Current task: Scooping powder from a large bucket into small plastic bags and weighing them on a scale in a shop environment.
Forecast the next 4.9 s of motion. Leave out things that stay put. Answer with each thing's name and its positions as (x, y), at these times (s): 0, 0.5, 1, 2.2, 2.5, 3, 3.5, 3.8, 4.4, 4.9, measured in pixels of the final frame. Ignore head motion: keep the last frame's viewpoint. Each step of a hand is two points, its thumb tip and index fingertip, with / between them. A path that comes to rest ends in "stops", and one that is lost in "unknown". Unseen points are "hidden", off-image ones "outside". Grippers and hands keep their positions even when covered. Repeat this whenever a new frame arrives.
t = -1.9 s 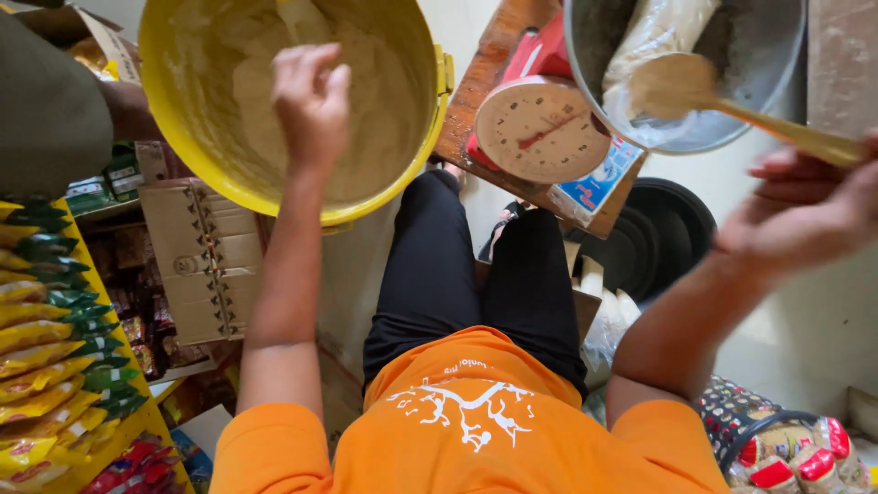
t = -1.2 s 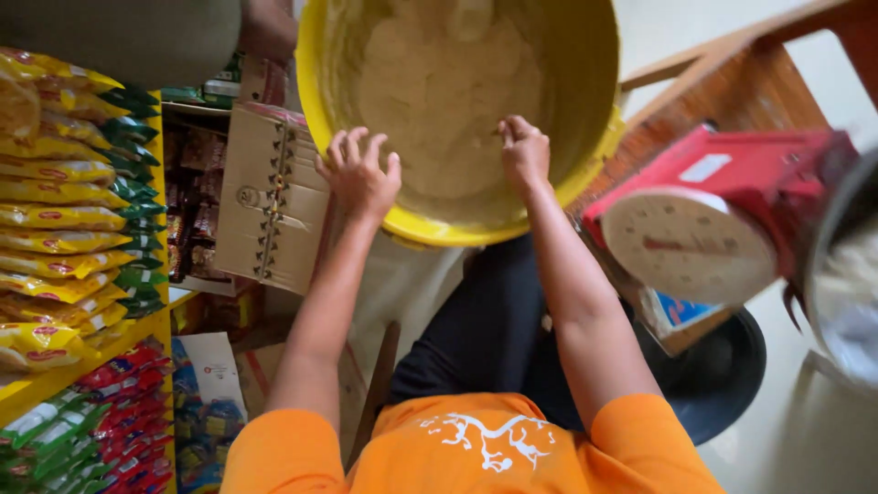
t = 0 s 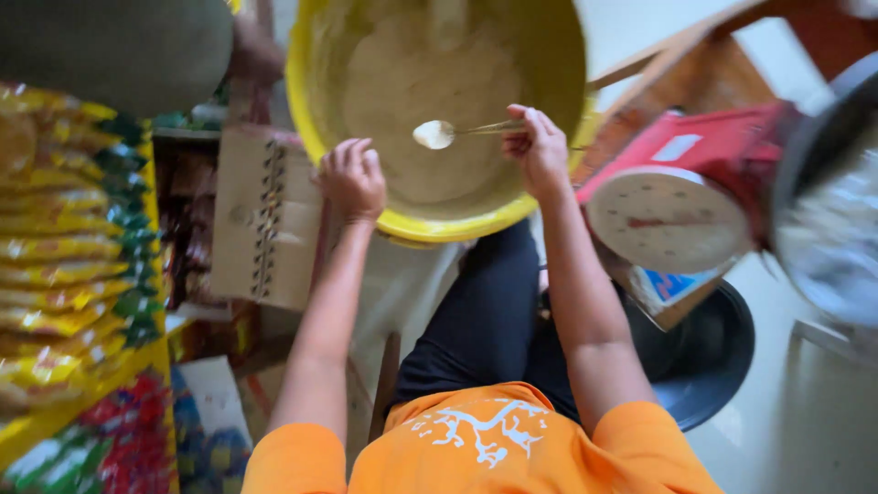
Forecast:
gold metal spoon: (477, 130) (595, 178) (842, 358) outside outside outside (807, 316) (570, 211) hidden hidden
clear plastic bag of powder: (837, 226) (837, 226) (837, 226) (869, 217) (860, 213) (864, 209) (832, 201) stops
left hand: (368, 153)/(369, 142) (373, 150)/(374, 140) (678, 218)/(695, 215) (837, 228)/(820, 233) (831, 225)/(821, 227) (839, 228)/(829, 227) (486, 131)/(490, 108) (354, 158)/(341, 132) (353, 161)/(350, 136) (356, 161)/(354, 141)
right hand: (528, 111)/(511, 109) (689, 203)/(656, 190) outside outside outside outside outside (623, 216)/(596, 208) (476, 126)/(474, 128) (465, 168)/(467, 174)

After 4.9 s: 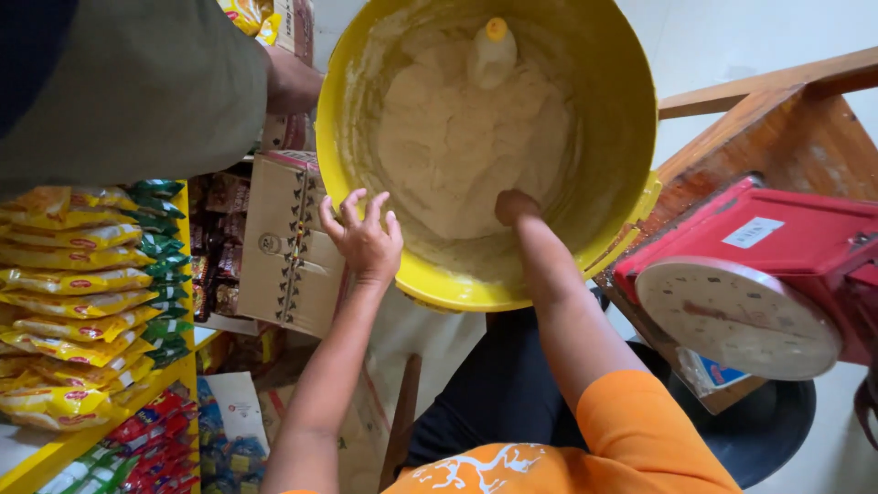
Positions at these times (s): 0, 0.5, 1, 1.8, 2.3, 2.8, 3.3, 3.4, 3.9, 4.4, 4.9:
gold metal spoon: hidden (468, 202) (553, 218) hidden hidden (480, 203) (581, 231) (611, 248) (822, 439) outside outside
left hand: (386, 217)/(385, 199) (384, 210)/(387, 195) (374, 204)/(378, 193) (370, 205)/(370, 197) (391, 208)/(389, 196) (394, 200)/(396, 191) (399, 200)/(397, 192) (399, 203)/(395, 194) (525, 218)/(535, 204) outside outside
right hand: (503, 206)/(505, 211) (487, 181)/(484, 189) (605, 204)/(578, 208) (506, 179)/(505, 176) (458, 208)/(458, 203) (507, 169)/(495, 183) (670, 239)/(633, 228) (714, 269)/(669, 253) outside outside outside

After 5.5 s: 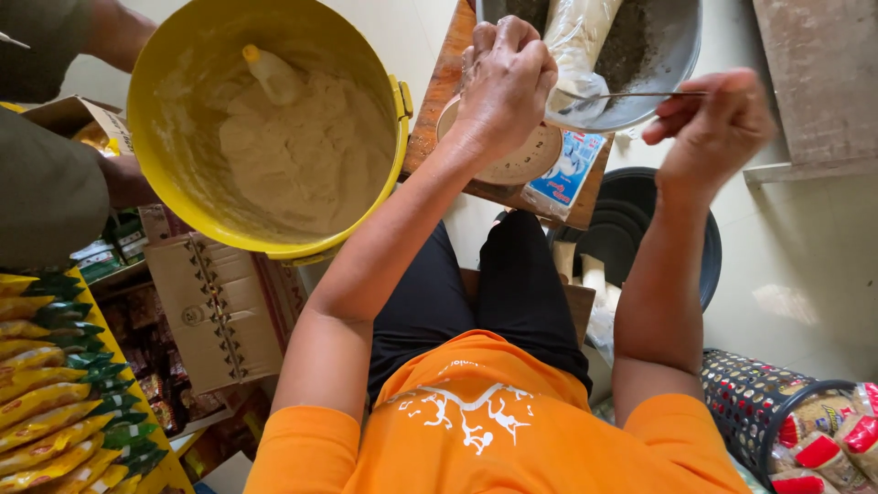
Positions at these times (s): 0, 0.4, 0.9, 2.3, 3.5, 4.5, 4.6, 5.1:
gold metal spoon: (631, 95) (638, 97) (617, 109) (759, 170) (649, 188) (679, 172) (681, 152) (527, 141)
clear plastic bag of powder: (576, 48) (578, 55) (580, 54) (571, 67) (588, 53) (584, 53) (584, 53) (570, 52)
left hand: (553, 69)/(540, 74) (551, 67)/(542, 73) (556, 68)/(545, 76) (532, 135)/(554, 135) (562, 80)/(553, 85) (546, 117)/(546, 132) (545, 121)/(556, 130) (262, 151)/(256, 127)
right hand: (730, 74)/(680, 92) (734, 94)/(695, 101) (664, 135)/(642, 123) (851, 214)/(798, 195) (591, 83)/(606, 102) (702, 47)/(671, 79) (747, 41)/(704, 72) (609, 113)/(590, 109)

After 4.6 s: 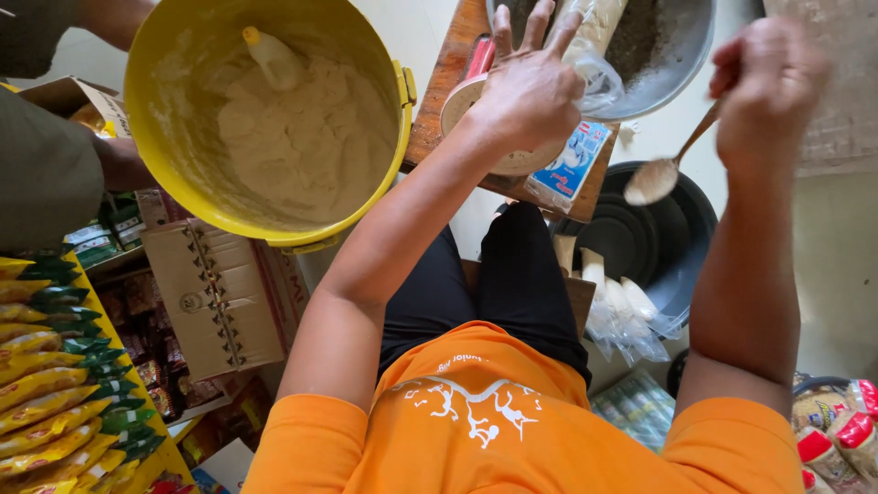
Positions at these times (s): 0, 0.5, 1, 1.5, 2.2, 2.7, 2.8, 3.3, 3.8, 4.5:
gold metal spoon: (690, 141) (535, 126) hidden hidden (316, 175) (358, 148) (372, 145) (396, 150) (391, 146) (489, 136)
left hand: (553, 108)/(564, 117) (263, 135)/(257, 110) (262, 198)/(249, 190) (264, 199)/(250, 189) (265, 193)/(254, 186) (259, 192)/(251, 186) (259, 192)/(251, 187) (262, 194)/(253, 191) (266, 194)/(257, 190) (319, 132)/(308, 117)
right hand: (763, 27)/(717, 59) (621, 99)/(601, 94) (328, 122)/(329, 122) (352, 167)/(357, 170) (316, 146)/(322, 158) (388, 114)/(375, 126) (405, 117)/(392, 128) (431, 127)/(417, 134) (434, 123)/(418, 129) (598, 141)/(555, 131)

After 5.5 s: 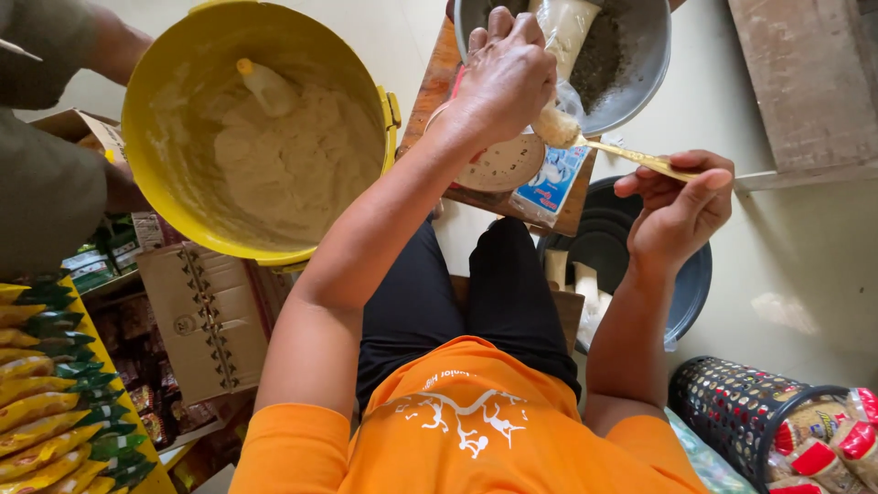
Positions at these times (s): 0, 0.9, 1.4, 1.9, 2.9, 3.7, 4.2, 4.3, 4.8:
gold metal spoon: (617, 152) (604, 99) (579, 102) (640, 115) (334, 149) (348, 215) (320, 172) (331, 166) (396, 171)
clear plastic bag of powder: (562, 48) (568, 47) (571, 57) (563, 72) (539, 66) stops
left hand: (554, 76)/(543, 86) (559, 61)/(546, 76) (550, 64)/(551, 72) (543, 58)/(539, 65) (254, 217)/(241, 219) (258, 219)/(241, 215) (247, 214)/(241, 215) stops
right hand: (724, 176)/(676, 164) (617, 99)/(617, 98) (614, 106)/(603, 99) (759, 120)/(718, 118) (344, 125)/(341, 132) (351, 209)/(352, 210) (335, 135)/(334, 150) (356, 128)/(350, 143) (441, 148)/(425, 156)

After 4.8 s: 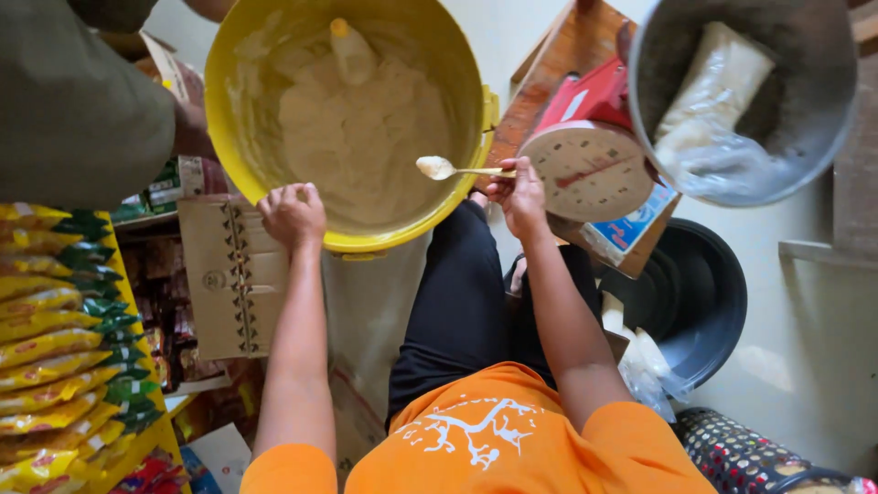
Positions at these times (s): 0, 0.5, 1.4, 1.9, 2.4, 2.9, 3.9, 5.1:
gold metal spoon: (469, 172) (457, 165) (704, 220) (760, 208) (753, 164) (782, 181) (788, 224) (390, 133)
left hand: (306, 187)/(301, 190) (303, 182)/(300, 185) (481, 145)/(479, 129) (668, 140)/(647, 115) (669, 121)/(645, 123) (672, 127)/(651, 127) (672, 111)/(659, 106) (302, 177)/(292, 171)
right hand: (523, 158)/(503, 162) (504, 158)/(490, 159) (840, 287)/(780, 252) outside/(823, 238) (771, 185)/(759, 175) (877, 218)/(831, 199) outside/(875, 266) (395, 112)/(392, 117)

